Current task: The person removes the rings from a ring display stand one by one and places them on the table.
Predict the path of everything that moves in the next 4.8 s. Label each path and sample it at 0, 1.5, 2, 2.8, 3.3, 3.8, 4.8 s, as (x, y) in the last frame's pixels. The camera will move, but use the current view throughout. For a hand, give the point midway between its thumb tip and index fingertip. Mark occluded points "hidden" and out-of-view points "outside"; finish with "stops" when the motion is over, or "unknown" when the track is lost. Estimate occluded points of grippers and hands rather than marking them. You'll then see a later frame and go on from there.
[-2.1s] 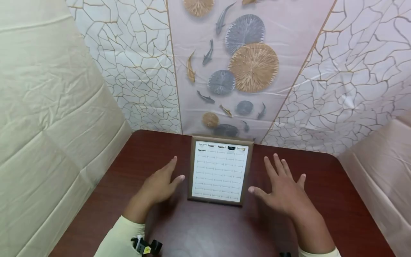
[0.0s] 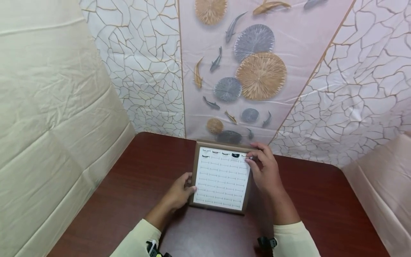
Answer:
gold ring: (245, 156) (247, 159) (268, 173) (284, 203) (283, 203) (283, 203) hidden
right hand: (250, 157) (254, 162) (272, 176) (290, 205) (289, 206) (288, 204) (263, 167)

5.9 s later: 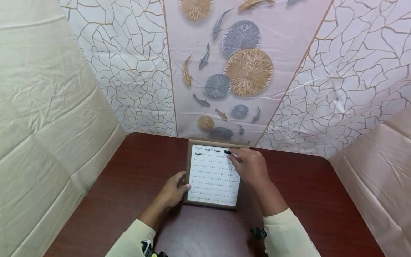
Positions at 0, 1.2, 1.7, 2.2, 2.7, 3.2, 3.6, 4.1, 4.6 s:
wide black ring: (227, 152) (228, 152) (231, 159) (238, 163) (254, 171) (264, 178) (268, 188) (269, 196) (268, 196)
right hand: (232, 153) (234, 154) (236, 157) (244, 162) (259, 169) (269, 176) (271, 186) (272, 193) (272, 193)

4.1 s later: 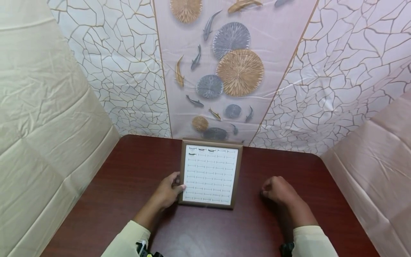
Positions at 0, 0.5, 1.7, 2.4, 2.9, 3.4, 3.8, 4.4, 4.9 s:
thin metal ring: (212, 151) (212, 151) (212, 151) (212, 151) (212, 151) (212, 151) (212, 151) (214, 154) (231, 162)
right hand: (266, 191) (265, 191) (250, 172) (231, 164) (222, 157) (216, 152) (216, 153) (219, 156) (236, 166)

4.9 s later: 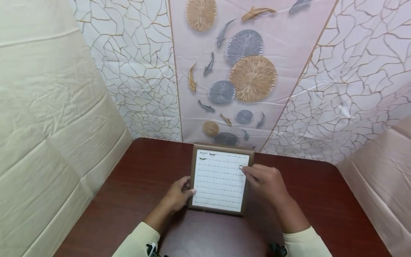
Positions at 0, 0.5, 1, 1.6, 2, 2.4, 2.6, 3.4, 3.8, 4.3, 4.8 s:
thin metal ring: (241, 168) (265, 180) (278, 197) (283, 211) stops
right hand: (247, 171) (270, 184) (280, 195) (285, 209) (287, 212) (287, 213) (287, 213) (264, 185) (250, 177) (236, 169) (222, 160)

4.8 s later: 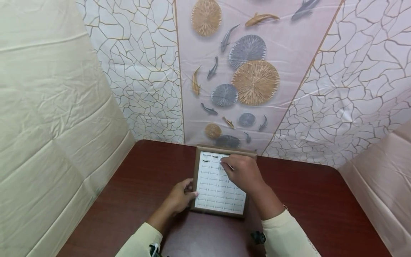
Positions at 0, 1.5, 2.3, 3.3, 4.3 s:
thin metal ring: (216, 157) (216, 160) (245, 169) (274, 197) (279, 215)
right hand: (225, 162) (221, 162) (249, 173) (277, 198) (282, 216)

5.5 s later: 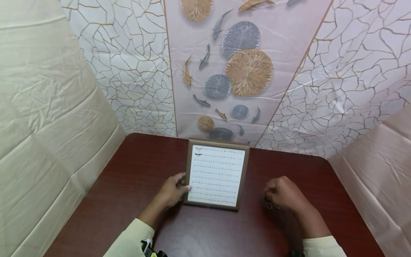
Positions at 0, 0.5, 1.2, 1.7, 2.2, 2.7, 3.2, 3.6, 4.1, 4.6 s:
thin silver ring: (199, 148) (199, 148) (199, 148) (199, 148) (200, 149) (199, 149) (198, 150) (207, 155) (226, 164) (247, 168)
right hand: (271, 194) (257, 183) (231, 170) (213, 158) (205, 152) (203, 151) (205, 152) (212, 157) (232, 166) (252, 170)

